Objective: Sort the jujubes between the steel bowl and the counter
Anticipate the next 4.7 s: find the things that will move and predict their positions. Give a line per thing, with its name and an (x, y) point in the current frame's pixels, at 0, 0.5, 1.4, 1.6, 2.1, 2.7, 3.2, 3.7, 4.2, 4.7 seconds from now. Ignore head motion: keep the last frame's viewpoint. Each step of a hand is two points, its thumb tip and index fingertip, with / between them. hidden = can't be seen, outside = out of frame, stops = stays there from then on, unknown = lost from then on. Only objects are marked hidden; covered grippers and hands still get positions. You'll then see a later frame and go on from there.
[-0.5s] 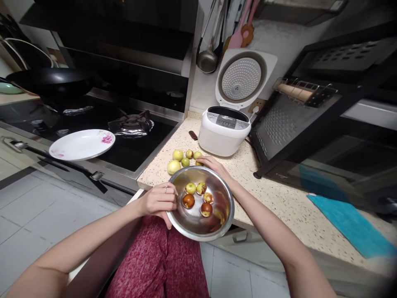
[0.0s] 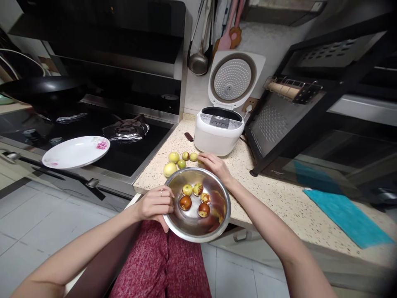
dark red jujube with yellow patch: (203, 210) (204, 211) (202, 208) (202, 210) (195, 208) (193, 212) (192, 212) stops
green brown-flecked jujube: (198, 161) (203, 156) (194, 199) (193, 200) (192, 196) (193, 199) (192, 200) (193, 199) (191, 198) (190, 197)
pale yellow jujube: (194, 156) (194, 156) (194, 156) (194, 156) (194, 156) (194, 156) (194, 156) (191, 159) (201, 160) (201, 201)
left hand: (173, 235)/(174, 214) (174, 233)/(174, 213) (174, 236)/(173, 212) (175, 233)/(174, 212) (173, 236)/(174, 212) (175, 231)/(174, 212) (175, 232)/(173, 211) (174, 231)/(178, 209) (172, 225)/(179, 204) (168, 229)/(179, 203)
right hand: (201, 164)/(195, 158) (210, 168)/(198, 162) (199, 199)/(186, 201) (199, 201)/(188, 203) (196, 196)/(188, 196) (206, 166)/(198, 163) (196, 159)/(192, 151) (191, 164)/(189, 159) (204, 166)/(197, 158) (204, 206)/(193, 203)

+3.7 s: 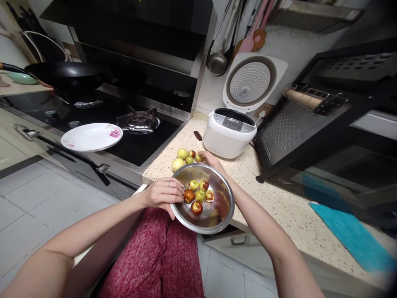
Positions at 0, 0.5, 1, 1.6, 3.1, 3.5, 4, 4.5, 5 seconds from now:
steel bowl: (202, 199) (201, 199) (200, 199) (200, 199) (203, 199) (200, 195) (203, 189) stops
pale yellow jujube: (199, 157) (211, 159) (208, 199) (206, 206) (210, 203) (206, 206) stops
green jujube with brown patch: (192, 154) (192, 154) (192, 154) (192, 154) (204, 156) (208, 160) (222, 160) (218, 173) (212, 192)
left hand: (178, 224)/(184, 204) (178, 218)/(186, 199) (173, 221)/(185, 198) (173, 219)/(185, 198) (176, 216)/(185, 196) (172, 214)/(184, 196) (169, 199)/(183, 180) (164, 201)/(183, 180) (165, 200)/(181, 181)
right hand: (198, 162)/(197, 157) (213, 166)/(208, 157) (210, 204)/(200, 200) (209, 213)/(200, 212) (201, 161)/(198, 156) (205, 163)/(204, 158) (217, 161)/(222, 155) unknown

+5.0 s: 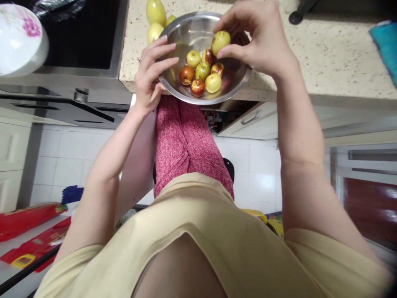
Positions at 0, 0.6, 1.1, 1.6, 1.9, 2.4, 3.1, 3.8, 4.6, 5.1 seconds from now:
steel bowl: (203, 58) (203, 63) (204, 66) (204, 67) (205, 66) (207, 73) (210, 74) (209, 72) (229, 33) (225, 35)
red-brown jujube: (187, 75) (186, 73) (184, 68) (184, 68) (184, 68) (186, 71) (186, 70) (186, 73) (205, 34) (202, 40)
small yellow-green jujube: (194, 59) (190, 57) (183, 51) (182, 52) (183, 51) (183, 58) (182, 61) (182, 61) (198, 25) (198, 39)
red and yellow mottled jujube: (208, 57) (206, 56) (201, 52) (201, 52) (200, 53) (199, 54) (198, 56) (197, 57) hidden hidden
red-speckled yellow jujube: (218, 70) (217, 72) (217, 78) (218, 79) (218, 79) (218, 80) (220, 80) (219, 79) (235, 47) (238, 49)
dark red jujube with yellow patch: (198, 87) (199, 89) (195, 89) (196, 90) (197, 89) (200, 94) (202, 96) (201, 95) (216, 66) (217, 66)
green brown-flecked jujube: (203, 71) (202, 71) (203, 71) (203, 72) (203, 72) (204, 76) (205, 78) (205, 75) (220, 45) (223, 55)
pale yellow jujube: (213, 83) (214, 86) (211, 91) (211, 91) (212, 92) (215, 93) (217, 95) (216, 93) (230, 62) (233, 64)
green jujube with brown patch: (221, 43) (220, 49) (217, 57) (216, 56) (216, 44) (214, 42) (212, 37) (212, 44) hidden hidden
small green jujube: (172, 20) (172, 20) (172, 20) (172, 20) (172, 20) (172, 20) (171, 18) outside (211, 1) (210, 20)
left hand: (161, 91)/(173, 65) (163, 90)/(178, 67) (164, 89)/(179, 66) (165, 89)/(179, 66) (170, 91)/(180, 68) (177, 99)/(183, 87) (181, 105)/(186, 84) (181, 102)/(185, 85) (199, 62)/(203, 1) (177, 40)/(178, 14)
right hand: (218, 55)/(216, 35) (216, 55)/(209, 44) (224, 54)/(212, 58) (220, 52)/(208, 56) (217, 30)/(204, 35) outside (176, 21)/(169, 19) (182, 5)/outside (211, 22)/(202, 10) (213, 36)/(203, 28)

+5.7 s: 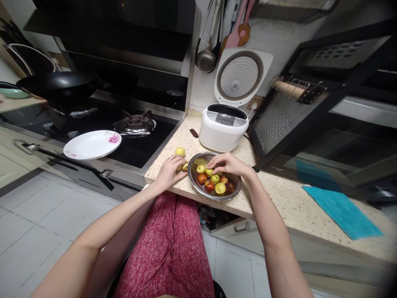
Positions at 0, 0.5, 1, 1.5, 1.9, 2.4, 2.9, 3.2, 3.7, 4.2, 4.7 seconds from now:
steel bowl: (215, 176) (215, 176) (215, 176) (215, 176) (214, 175) (207, 175) stops
red-brown jujube: (202, 179) (202, 179) (202, 179) (202, 179) (201, 180) (192, 179) stops
red and yellow mottled jujube: hidden hidden hidden hidden (210, 168) (203, 168) (200, 168) (201, 168) (201, 168) (201, 168) hidden
dark red jujube with yellow patch: (209, 186) (209, 186) (209, 186) (209, 186) (209, 186) (200, 185) stops
green brown-flecked jujube: (215, 179) (215, 179) (215, 179) (214, 178) (214, 178) (207, 178) stops
pale yellow jujube: (220, 189) (220, 189) (220, 189) (220, 189) (221, 187) (211, 188) stops
small green jujube: (209, 171) (207, 175) (207, 174) (207, 174) (207, 174) (199, 175) stops
yellow-green jujube: (185, 167) (182, 161) (192, 164) (195, 169) (200, 169) (194, 168) stops
olive-green jujube: hidden hidden (203, 167) (202, 169) (214, 160) (210, 164) (208, 167) (208, 168) (209, 167) (209, 168) (213, 169)
large pale yellow-green jujube: (172, 162) (172, 162) (172, 162) (172, 162) (172, 162) (172, 162) (172, 162) (171, 162) (170, 161) (172, 158) (200, 173)
left hand: (189, 172)/(189, 164) (184, 166)/(181, 159) (195, 171)/(193, 159) (199, 173)/(196, 161) (193, 179)/(197, 179) (184, 173)/(186, 177) (183, 173)/(188, 178) (176, 165)/(184, 157) (173, 167)/(174, 154) (172, 163)/(176, 152) (194, 179)/(202, 167)
right hand: (211, 174)/(208, 171) (208, 167)/(207, 168) (203, 171)/(196, 162) (204, 176)/(198, 167) (215, 165)/(211, 158) (212, 167)/(204, 161) (211, 169)/(204, 167) (210, 166)/(205, 166) (208, 162)/(204, 163) (206, 163)/(203, 164) (200, 180)/(193, 165)

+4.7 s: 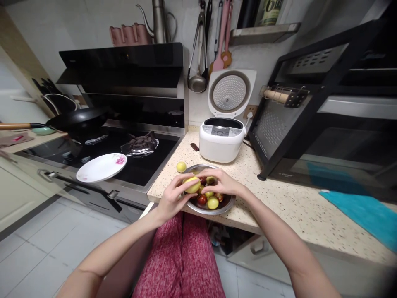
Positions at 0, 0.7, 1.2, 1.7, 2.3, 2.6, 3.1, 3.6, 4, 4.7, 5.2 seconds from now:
steel bowl: (208, 190) (208, 190) (208, 190) (208, 190) (208, 190) (208, 190) (208, 190) (208, 190) (208, 188) (224, 183) (213, 178)
red-brown jujube: (192, 193) (192, 193) (192, 193) (192, 193) (192, 193) (192, 193) (192, 193) (192, 193) (192, 193) (207, 185) hidden
red-speckled yellow jujube: (220, 196) (220, 196) (220, 196) (220, 196) (220, 196) (220, 196) (220, 196) (220, 196) (220, 195) (234, 192) (223, 187)
dark red jujube with yellow patch: (202, 199) (202, 199) (202, 199) (202, 199) (202, 199) (202, 199) (202, 199) (202, 199) (202, 200) (216, 193) (205, 187)
green brown-flecked jujube: (209, 192) (209, 192) (209, 192) (209, 192) (209, 192) (209, 192) (209, 192) (209, 192) (211, 192) (225, 187) (214, 182)
pale yellow jujube: (213, 203) (213, 203) (213, 203) (213, 203) (213, 203) (213, 203) (213, 203) (213, 203) (213, 202) (226, 196) (213, 191)
large pale yellow-green jujube: (192, 185) (209, 174) (208, 181) (208, 181) (210, 181) (210, 179) (211, 181) (210, 181) (210, 181) (225, 176) (213, 171)
round yellow-green jujube: (181, 167) (181, 167) (183, 168) (177, 167) (198, 187) (201, 188) (202, 189) (202, 189) (201, 189) (216, 182) (202, 177)
left hand: (194, 192)/(199, 180) (182, 173)/(185, 161) (182, 174)/(188, 164) (180, 171)/(181, 164) (202, 196)/(204, 183) (204, 198)/(205, 183) (202, 196)/(203, 182) (194, 208)/(198, 178) (195, 212)/(197, 178) (183, 177)/(182, 165) (188, 187)/(188, 168)
right hand: (199, 193)/(192, 178) (208, 184)/(202, 169) (211, 190)/(201, 177) (208, 183)/(202, 175) (210, 190)/(201, 176) (210, 189)/(201, 175) (212, 191)/(202, 175) (214, 167)/(212, 164) (214, 171)/(222, 174) (233, 177)/(233, 175) (227, 169)/(222, 166)

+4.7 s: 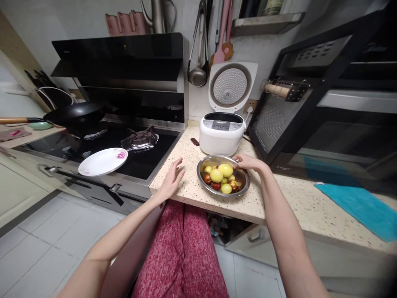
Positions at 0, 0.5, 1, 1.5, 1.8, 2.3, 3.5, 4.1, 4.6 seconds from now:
steel bowl: (223, 176) (214, 172) (207, 169) (199, 162) (196, 160) (198, 156) (207, 154) (219, 161) (241, 186)
red-speckled yellow jujube: (233, 185) (223, 180) hidden hidden hidden hidden hidden hidden hidden
dark red jujube with yellow patch: (216, 185) (206, 180) hidden hidden hidden hidden hidden hidden hidden
green brown-flecked jujube: (225, 180) (214, 175) hidden hidden hidden hidden hidden hidden hidden
pale yellow jujube: (226, 189) (213, 183) (206, 181) hidden hidden hidden hidden hidden hidden
large pale yellow-green jujube: (225, 170) (214, 165) (207, 163) (191, 165) (189, 161) (187, 161) (188, 169) (189, 171) (189, 177)
round yellow-green jujube: (216, 175) (202, 171) (193, 174) hidden hidden hidden hidden hidden hidden
left hand: (184, 171)/(183, 159) (189, 180)/(189, 161) (204, 188)/(200, 160) (203, 180)/(195, 152) (199, 176)/(194, 151) (199, 175)/(191, 152) (200, 177)/(195, 159) (200, 180)/(196, 159) (199, 186)/(198, 162)
right hand: (233, 170)/(232, 169) (227, 162)/(222, 160) (221, 157)/(215, 147) (208, 150)/(201, 140) (207, 146)/(202, 137) (207, 141)/(203, 134) (210, 140)/(206, 131) (232, 148)/(226, 135) (261, 179)/(256, 164)

